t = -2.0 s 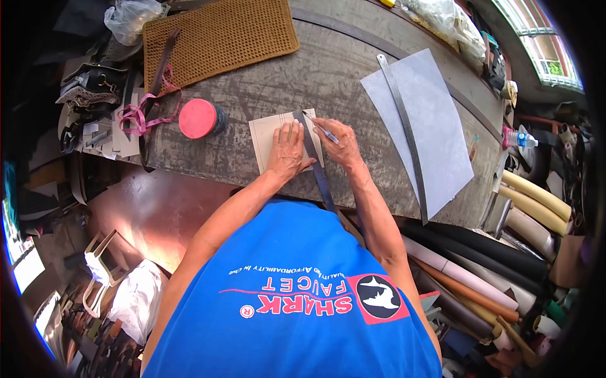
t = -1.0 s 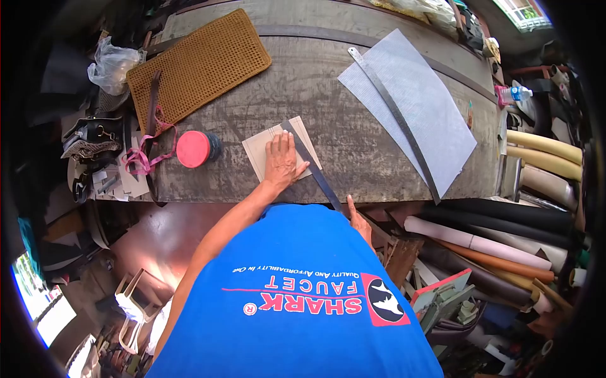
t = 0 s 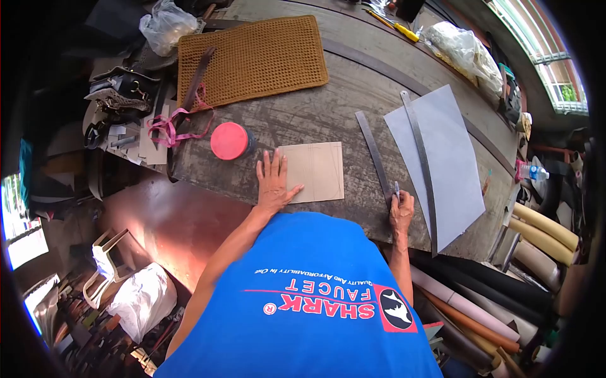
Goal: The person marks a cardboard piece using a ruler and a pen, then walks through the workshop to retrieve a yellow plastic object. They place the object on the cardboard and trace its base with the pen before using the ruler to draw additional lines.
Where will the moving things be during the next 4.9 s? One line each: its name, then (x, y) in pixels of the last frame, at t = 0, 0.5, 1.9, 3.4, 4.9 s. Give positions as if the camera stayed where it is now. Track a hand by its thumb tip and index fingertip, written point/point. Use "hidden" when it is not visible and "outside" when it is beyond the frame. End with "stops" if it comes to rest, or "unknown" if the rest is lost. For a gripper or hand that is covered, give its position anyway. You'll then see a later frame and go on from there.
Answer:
short steel ruler: (375, 157) (375, 157) (375, 157) (375, 157) (332, 168)
yellow plastic cone: hidden outside outside (329, 168) (245, 150)
left hand: (301, 186)/(285, 156) (303, 181)/(297, 147) (304, 61)/(293, 41) (318, 181)/(325, 161) (258, 161)/(241, 151)
right hand: (397, 196)/(399, 193) (400, 192)/(407, 185) (365, 73)/(372, 62) (363, 209)/(367, 199) (365, 182)/(364, 176)

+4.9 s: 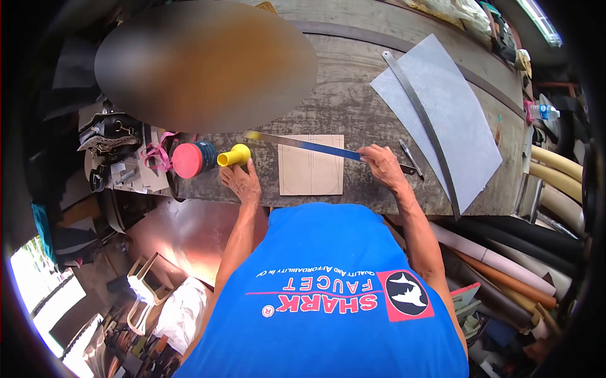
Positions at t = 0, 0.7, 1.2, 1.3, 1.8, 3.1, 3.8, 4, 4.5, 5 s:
short steel ruler: (329, 150) (323, 149) (324, 148) (324, 148) (323, 147) (326, 146) (325, 148) (314, 148) (321, 148) (355, 148)
silver pen: (412, 160) (412, 160) (412, 160) (412, 160) (412, 160) (409, 155) (360, 129) (317, 127) (338, 131) (308, 136)
left hand: (253, 161)/(234, 157) (275, 153)/(269, 137) (275, 151)/(270, 140) unknown
right hand: (365, 158)/(363, 152) (366, 151)/(358, 138) (374, 152)/(374, 141) (374, 152)/(374, 141) (374, 150)/(376, 140) (415, 166)/(423, 151) (345, 133)/(346, 131) (308, 130)/(308, 128) (325, 128)/(322, 121) (301, 138)/(301, 134)

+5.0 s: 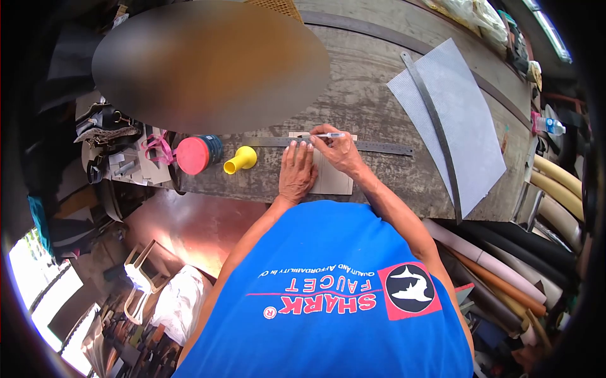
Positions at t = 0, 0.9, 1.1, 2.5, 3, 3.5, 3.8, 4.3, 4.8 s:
short steel ruler: (365, 146) (335, 143) (334, 143) (396, 134) stops
silver pen: (323, 136) (407, 142) (397, 147) (387, 177) stops
yellow plastic cone: (241, 160) (241, 160) (241, 160) (337, 157) stops
left hand: (313, 166)/(312, 146) (314, 166)/(313, 145) (313, 166)/(311, 145) (337, 161)/(332, 145) (339, 165)/(328, 141) (341, 164)/(327, 139) (341, 164)/(327, 139) (342, 166)/(329, 141) (338, 163)/(333, 143)
right hand: (315, 138)/(315, 133) (400, 145)/(400, 142) (392, 145)/(391, 135) (382, 174)/(385, 163) stops

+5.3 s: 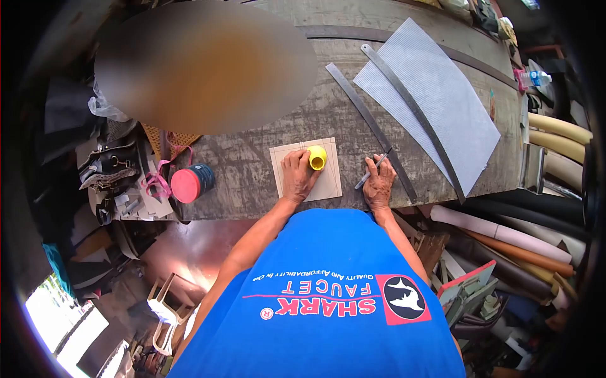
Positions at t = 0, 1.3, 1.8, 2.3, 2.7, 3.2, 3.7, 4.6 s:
silver pen: (371, 170) (363, 158) (359, 138) (343, 135) (341, 133) (361, 173) stops
left hand: (320, 169)/(310, 151) (321, 168)/(310, 151) (320, 168)/(311, 151) (321, 168)/(310, 152) (320, 169)/(310, 152) (321, 170)/(307, 152) (322, 170)/(306, 151) (203, 181)/(172, 178)
right hand: (372, 172)/(367, 158) (352, 153)/(347, 145) (347, 137)/(341, 134) (330, 140)/(333, 139) (328, 139)/(331, 138) (361, 163)/(356, 150) stops

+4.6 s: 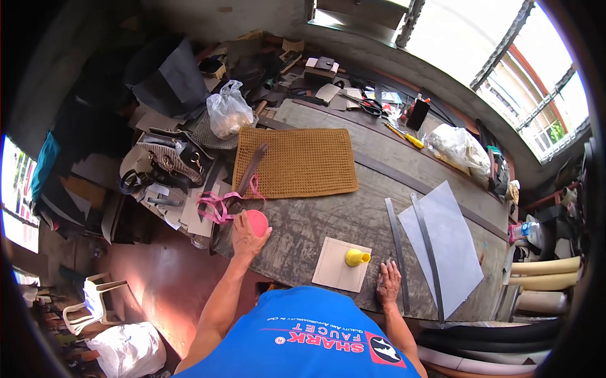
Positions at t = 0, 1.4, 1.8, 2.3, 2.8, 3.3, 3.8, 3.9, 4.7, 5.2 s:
silver pen: (381, 279) (384, 271) (385, 271) (384, 272) (384, 274) (379, 243) (297, 218) (295, 218) (292, 217) (293, 260)
dark jar with pink lid: (254, 225) (273, 242) (270, 241) (275, 240) (276, 240) (278, 241) (278, 229) (275, 227) (275, 227) (257, 288)
left hand: (271, 230)/(245, 211) (284, 251)/(271, 223) (281, 253)/(272, 221) (284, 253)/(274, 222) (287, 253)/(274, 222) (292, 250)/(273, 223) (290, 235)/(270, 211) (286, 231)/(267, 210) (280, 237)/(268, 209) (267, 300)/(241, 281)
right hand: (381, 276)/(384, 264) (380, 275)/(385, 264) (382, 275)/(386, 264) (382, 274)/(386, 263) (381, 273)/(387, 263) (358, 260)/(373, 245) (275, 251)/(289, 220) (270, 249)/(284, 217) (266, 248)/(282, 218) (285, 282)/(283, 260)

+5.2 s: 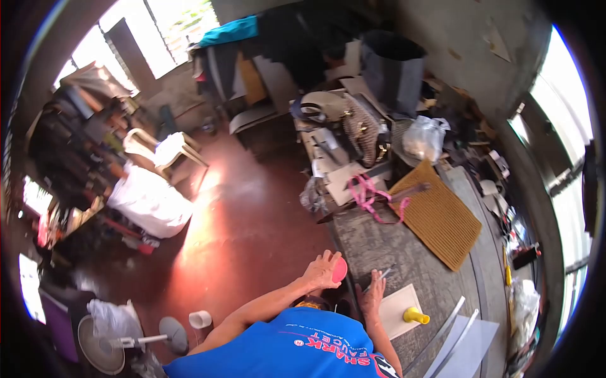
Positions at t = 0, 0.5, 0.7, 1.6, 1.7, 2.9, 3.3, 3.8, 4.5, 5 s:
silver pen: (381, 277) (355, 273) (285, 274) hidden hidden hidden hidden hidden hidden hidden
dark jar with pink lid: (338, 270) (237, 354) (240, 369) hidden hidden (85, 239) (84, 199) (100, 182) stops
left hand: (337, 285)/(337, 255) (248, 353)/(230, 348) (248, 365)/(236, 366) (182, 328)/(183, 340) (172, 321)/(174, 333) (90, 240)/(85, 240) (89, 202)/(86, 195) (104, 189)/(102, 179) (92, 232)/(93, 234) (108, 273)/(108, 276)
right hand: (358, 286)/(375, 270) (340, 290)/(345, 273) (289, 291)/(282, 284) (206, 261)/(208, 258) (174, 252)/(175, 249) (137, 236)/(143, 240) (126, 242)/(130, 247) (116, 253)/(119, 258) (118, 236)/(122, 239) (135, 235)/(138, 235)

